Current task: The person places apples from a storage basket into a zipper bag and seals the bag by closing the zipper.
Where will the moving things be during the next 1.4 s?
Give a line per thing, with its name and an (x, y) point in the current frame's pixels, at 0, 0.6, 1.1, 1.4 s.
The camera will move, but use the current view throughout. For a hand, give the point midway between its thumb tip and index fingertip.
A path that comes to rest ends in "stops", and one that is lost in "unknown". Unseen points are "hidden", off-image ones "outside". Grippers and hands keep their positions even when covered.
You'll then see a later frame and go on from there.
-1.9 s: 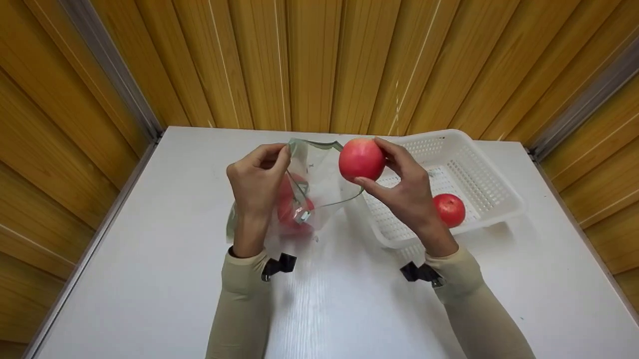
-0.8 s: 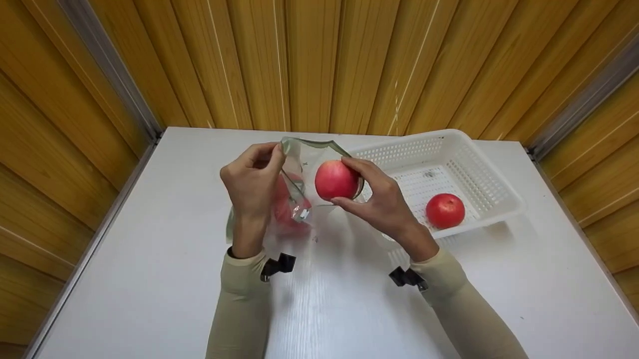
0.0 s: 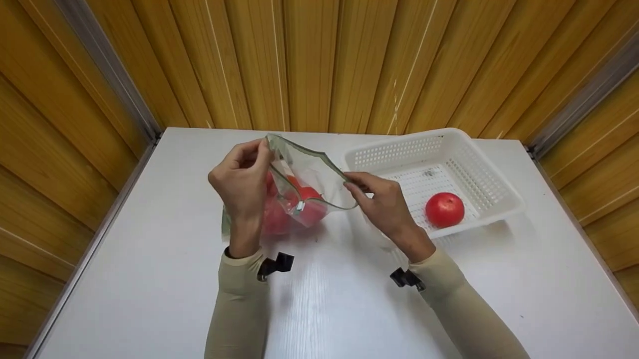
left hand: (270, 145) (271, 147) (289, 153) unknown
right hand: (351, 183) (351, 168) (363, 169) unknown

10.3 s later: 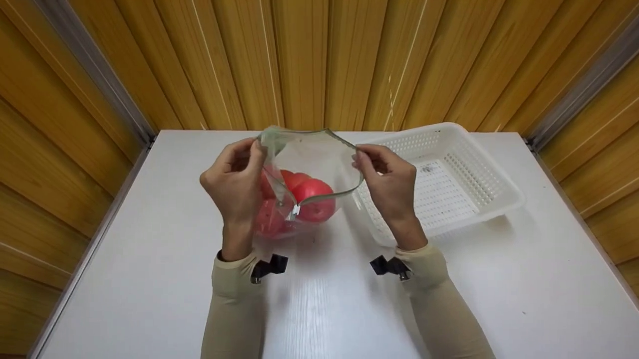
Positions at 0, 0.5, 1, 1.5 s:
clear zipper bag with green rim: (305, 182) (302, 189) (292, 187) hidden
deep red apple: (315, 200) (310, 208) (302, 211) hidden
left hand: (265, 145) (266, 145) (252, 141) unknown

